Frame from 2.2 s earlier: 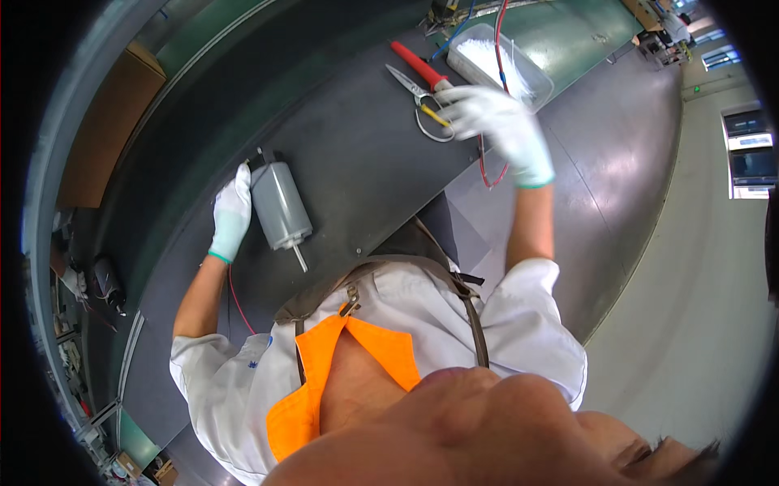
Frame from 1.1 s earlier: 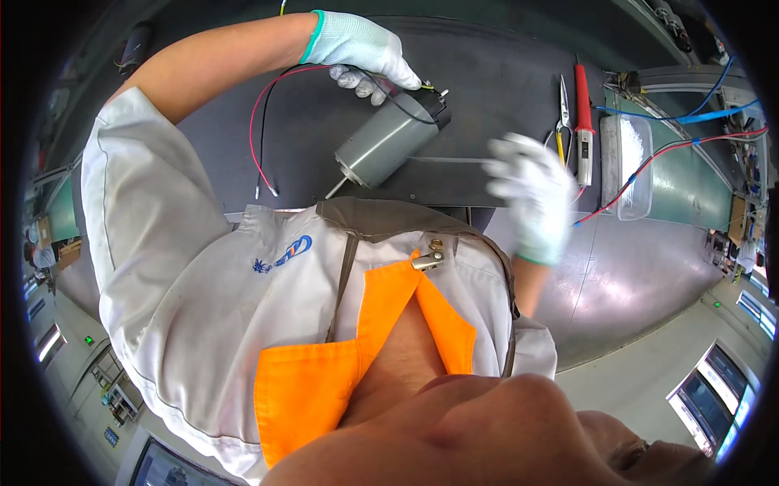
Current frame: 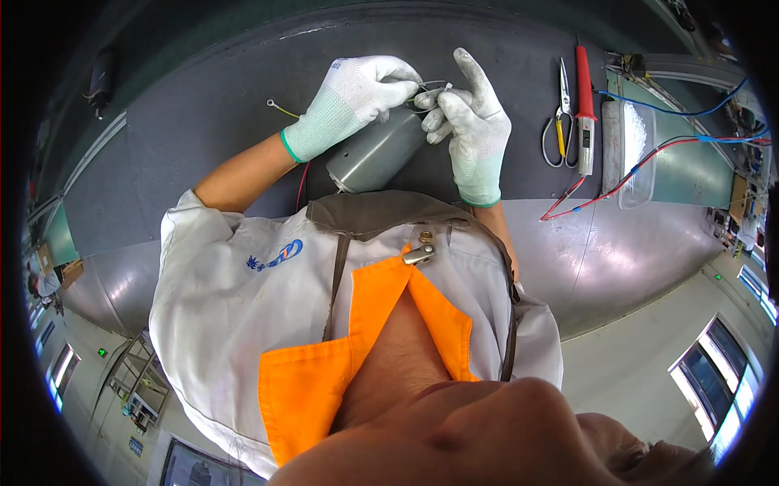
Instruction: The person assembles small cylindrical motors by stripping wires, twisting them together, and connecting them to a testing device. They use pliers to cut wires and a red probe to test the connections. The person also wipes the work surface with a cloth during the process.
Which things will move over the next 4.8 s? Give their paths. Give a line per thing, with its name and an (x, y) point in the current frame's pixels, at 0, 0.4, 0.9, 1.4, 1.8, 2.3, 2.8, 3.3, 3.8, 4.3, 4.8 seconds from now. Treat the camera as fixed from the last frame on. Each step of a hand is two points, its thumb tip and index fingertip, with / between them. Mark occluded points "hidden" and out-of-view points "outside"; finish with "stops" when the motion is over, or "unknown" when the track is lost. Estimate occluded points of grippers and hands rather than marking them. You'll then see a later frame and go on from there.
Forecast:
gray cylindrical motor with wires: (380, 148) (386, 158) (400, 158) (410, 156) (407, 168) (393, 177) (395, 161) (392, 160) (392, 160) (392, 160) outside
white zip tie: (431, 84) (437, 91) (445, 100) (455, 94) (468, 91) (487, 97) (506, 103) (464, 77) (452, 69) hidden hidden
yellow-handled scissors: (564, 113) (564, 113) (564, 113) (564, 113) (564, 113) (564, 113) (535, 135) (513, 164) (482, 152) (547, 145) (547, 145)
left hand: (412, 85)/(413, 85) (438, 92)/(442, 89) (418, 102)/(435, 73) (415, 108)/(423, 93) (432, 132)/(430, 124) (413, 141)/(426, 126) (465, 119)/(465, 113) (480, 56)/(481, 80) (464, 36)/(470, 55) (283, 173)/(277, 121) outside
right hand: (448, 96)/(456, 62) (449, 96)/(435, 70) (466, 106)/(461, 97) (483, 79)/(477, 83) (503, 70)/(472, 64) (450, 46)/(424, 54) (531, 177)/(542, 147) (490, 189)/(508, 153) (461, 177)/(487, 145) (484, 147)/(478, 151) outside

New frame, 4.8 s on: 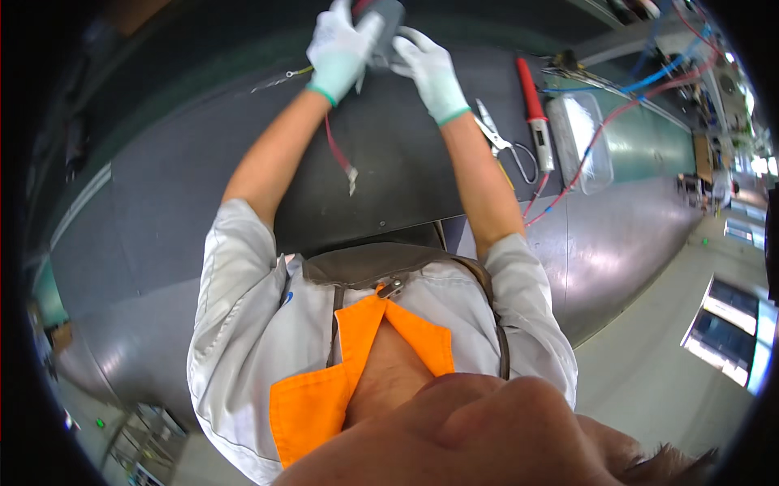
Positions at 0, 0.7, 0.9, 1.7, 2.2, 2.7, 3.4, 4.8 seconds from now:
gray cylindrical motor with wires: (381, 24) outside stops
red and white test probe: (536, 115) (536, 115) (536, 115) (536, 115) (536, 115) (536, 115) (536, 115) (523, 98)
blue test lead with black clip: (602, 87) (562, 41) (527, 116) (541, 125) (564, 127) (543, 125) (485, 117) (429, 87)
left hand: (372, 17)/(349, 2) (371, 77)/(393, 83) (391, 62)/(411, 67) (400, 53)/(412, 67) (415, 61)/(421, 70) (408, 63)/(426, 78) (351, 53)/(383, 61) (300, 48)/(331, 52)
right hand: (396, 38)/(394, 36) (533, 71)/(528, 73) (417, 147)/(408, 154) (436, 108)/(428, 94) (441, 99)/(431, 88) (435, 99)/(426, 86) (387, 106)/(395, 71) (502, 116)/(521, 89)

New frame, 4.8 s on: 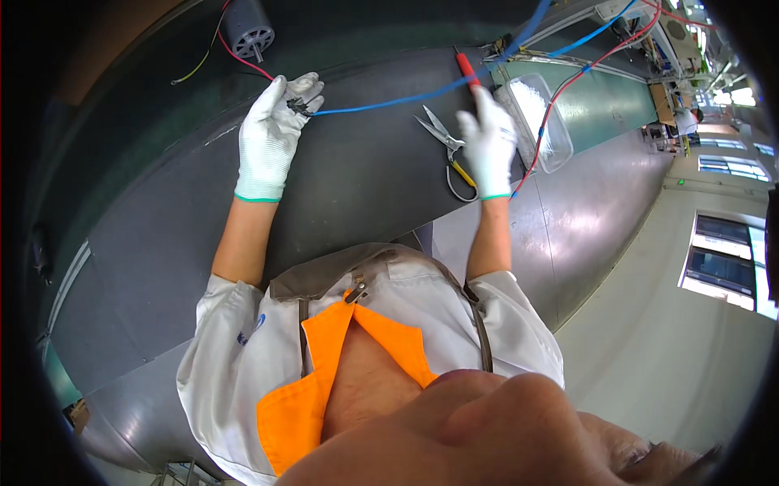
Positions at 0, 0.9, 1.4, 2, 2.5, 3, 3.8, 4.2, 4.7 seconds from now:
red and white test probe: (478, 92) (338, 73) (477, 99) (490, 105) stops
blue test lead with black clip: (396, 102) (405, 93) (429, 65) (441, 88) (508, 65) stops
left hand: (274, 80)/(302, 80) (251, 103)/(280, 97) (261, 104)/(285, 109) (137, 161)/(125, 158) (356, 75)/(346, 51) (340, 82)/(329, 59) (319, 51)/(302, 39) (334, 32)/(336, 32) (290, 31)/(298, 30)
right hand: (461, 112)/(475, 85) (346, 75)/(344, 67) (470, 119)/(478, 95) (346, 151)/(333, 143) (342, 60)/(336, 42) (343, 62)/(336, 49) (341, 51)/(315, 49) (356, 43)/(345, 38) (318, 67)/(308, 43)

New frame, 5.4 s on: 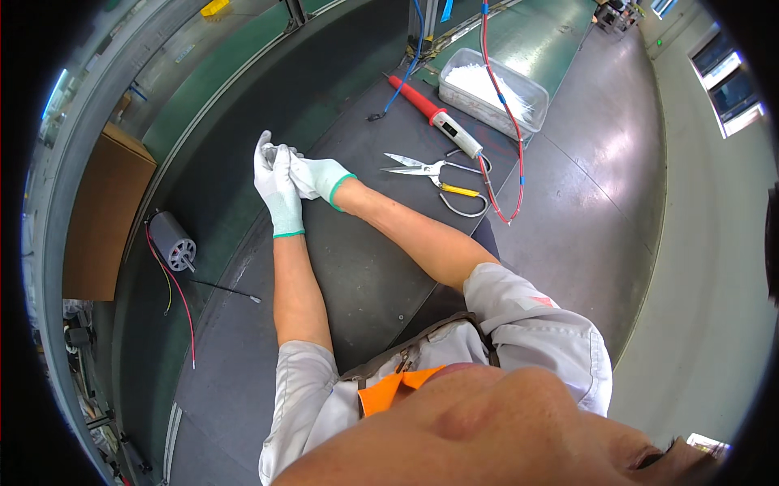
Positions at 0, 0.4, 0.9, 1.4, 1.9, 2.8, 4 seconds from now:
white glove with green cuff: (314, 177) (288, 161) (313, 147) (330, 150) (334, 146) stops
left hand: (288, 145)/(273, 131) (259, 136)/(240, 133) (271, 131)/(249, 126) (306, 127)/(285, 104) (311, 122)/(292, 98) (315, 130)/(294, 104) (319, 127)/(299, 102)
right hand: (299, 176)/(294, 165) (313, 168)/(299, 166) (519, 321)/(507, 337) (424, 305)/(418, 299) (552, 264)/(547, 261) (530, 335)/(560, 369) (473, 357)/(458, 385)

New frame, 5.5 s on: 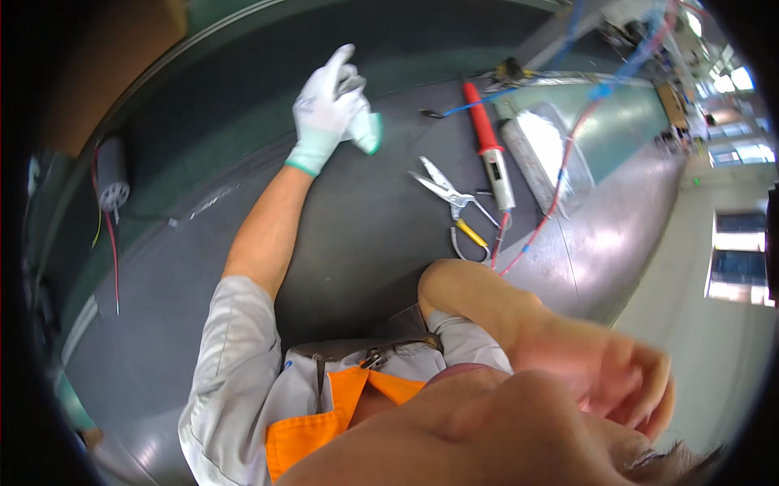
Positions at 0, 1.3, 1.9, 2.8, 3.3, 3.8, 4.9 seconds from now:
white glove with green cuff: (363, 126) (334, 119) (321, 121) (328, 131) (330, 129) (330, 130) (345, 125)
left hand: (353, 92)/(348, 51) (333, 71)/(318, 47) (325, 68)/(308, 47) (330, 70)/(314, 50) (331, 69)/(315, 50) (331, 70)/(315, 51) (339, 67)/(324, 48)
right hand: (643, 444)/(648, 455) (337, 82)/(333, 82) (324, 84)/(326, 84) (331, 84)/(329, 81) (333, 84)/(332, 80) (333, 85)/(331, 78) (350, 81)/(348, 73)

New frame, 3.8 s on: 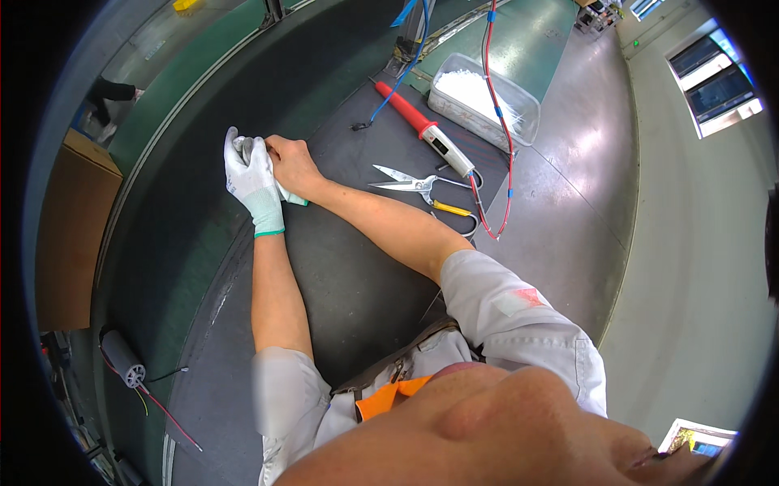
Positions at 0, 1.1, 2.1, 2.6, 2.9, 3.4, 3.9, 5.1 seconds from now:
yellow-handled scissors: (425, 187) (425, 187) (422, 161) (430, 173) stops
white glove with green cuff: (287, 190) (298, 178) (288, 166) (286, 164) (292, 164) (289, 166) (289, 177) (296, 174)
right hand: (268, 150)/(263, 145) (281, 138)/(275, 132) (408, 157)/(405, 137) (485, 189)/(486, 174) (503, 283)/(505, 278) (481, 325)/(488, 321) (474, 288)/(506, 269) (502, 268)/(508, 258)

